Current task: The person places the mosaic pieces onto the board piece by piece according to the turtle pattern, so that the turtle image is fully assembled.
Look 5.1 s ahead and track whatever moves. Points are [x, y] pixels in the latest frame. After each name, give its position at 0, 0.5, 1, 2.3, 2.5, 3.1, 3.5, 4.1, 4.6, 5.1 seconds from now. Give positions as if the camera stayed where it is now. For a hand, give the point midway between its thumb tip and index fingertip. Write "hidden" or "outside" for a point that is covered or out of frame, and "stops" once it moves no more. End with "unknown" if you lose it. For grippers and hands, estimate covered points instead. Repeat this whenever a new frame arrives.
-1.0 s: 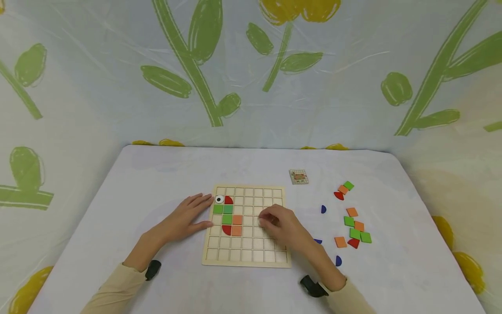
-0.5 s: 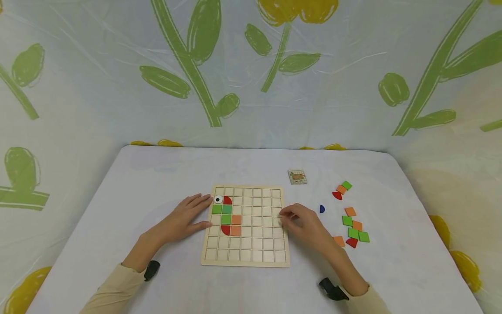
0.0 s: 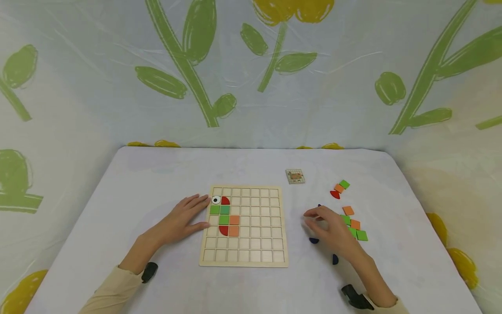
orange square tile: [337, 240] [337, 241] [337, 241] [336, 238] [337, 237] [336, 232] [333, 229] [313, 217] [287, 213] [263, 214]
right hand: [307, 222] [326, 233] [333, 243] [337, 242] [339, 241] [337, 237] [335, 231] [313, 220] [289, 215] [265, 215]

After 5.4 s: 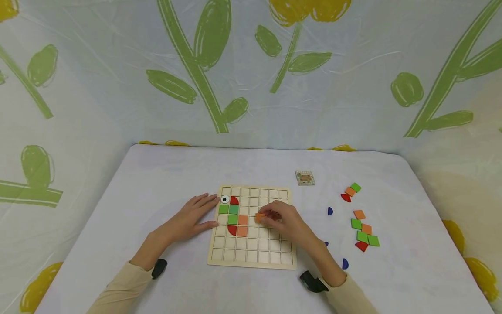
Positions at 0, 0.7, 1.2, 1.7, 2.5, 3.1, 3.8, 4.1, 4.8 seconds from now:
right hand: [261, 219] [254, 223] [257, 220] [277, 217] [318, 217] [351, 224] [370, 238] [372, 240] [372, 244]

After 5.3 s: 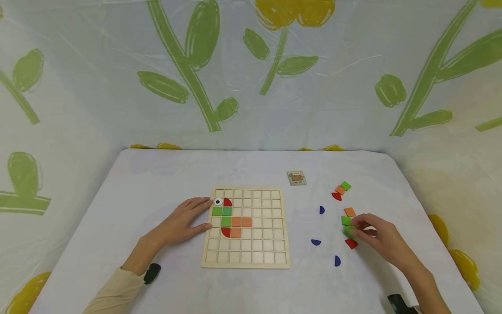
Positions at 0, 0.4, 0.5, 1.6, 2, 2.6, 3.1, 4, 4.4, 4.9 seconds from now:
green square tile: [351, 229] [335, 218] [328, 216] [274, 214] [255, 221] [246, 232] stops
right hand: [354, 231] [338, 222] [331, 219] [277, 216] [257, 222] [248, 233] [249, 233] [282, 224] [304, 221] [331, 223]

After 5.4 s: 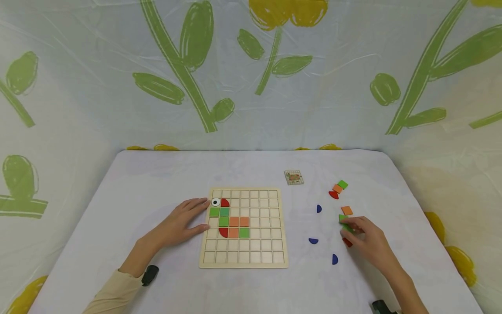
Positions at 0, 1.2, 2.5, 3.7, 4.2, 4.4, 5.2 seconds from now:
green square tile: [346, 229] [336, 227] [290, 210] [253, 221] stops
right hand: [344, 230] [340, 229] [292, 212] [255, 222] [256, 222] [257, 221] [292, 214]

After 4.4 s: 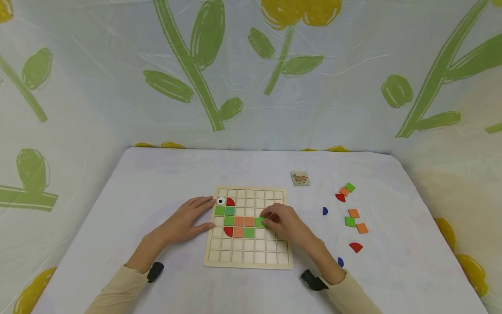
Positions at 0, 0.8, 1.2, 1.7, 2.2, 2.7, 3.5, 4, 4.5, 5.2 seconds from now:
orange square tile: [362, 228] [362, 228] [362, 228] [362, 228] [362, 228] [361, 228] [346, 219] [322, 214] [300, 215] [270, 222]
right hand: [263, 222] [299, 216] [322, 214] [352, 218] [362, 226] [361, 229] [346, 219] [322, 216] [301, 217] [271, 224]

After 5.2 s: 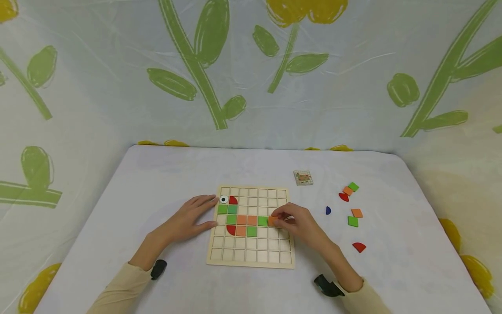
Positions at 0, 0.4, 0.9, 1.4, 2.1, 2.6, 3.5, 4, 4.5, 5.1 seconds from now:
orange square tile: [273, 222] [264, 228] [262, 232] stops
orange square tile: [357, 213] [357, 213] [357, 213] [357, 213] [357, 213] [357, 213] [357, 213] [357, 212] [356, 212] [345, 210]
right hand: [274, 223] [265, 230] [263, 233] [263, 233] [287, 220] [311, 215] [349, 208] [355, 212] [355, 212] [345, 210]

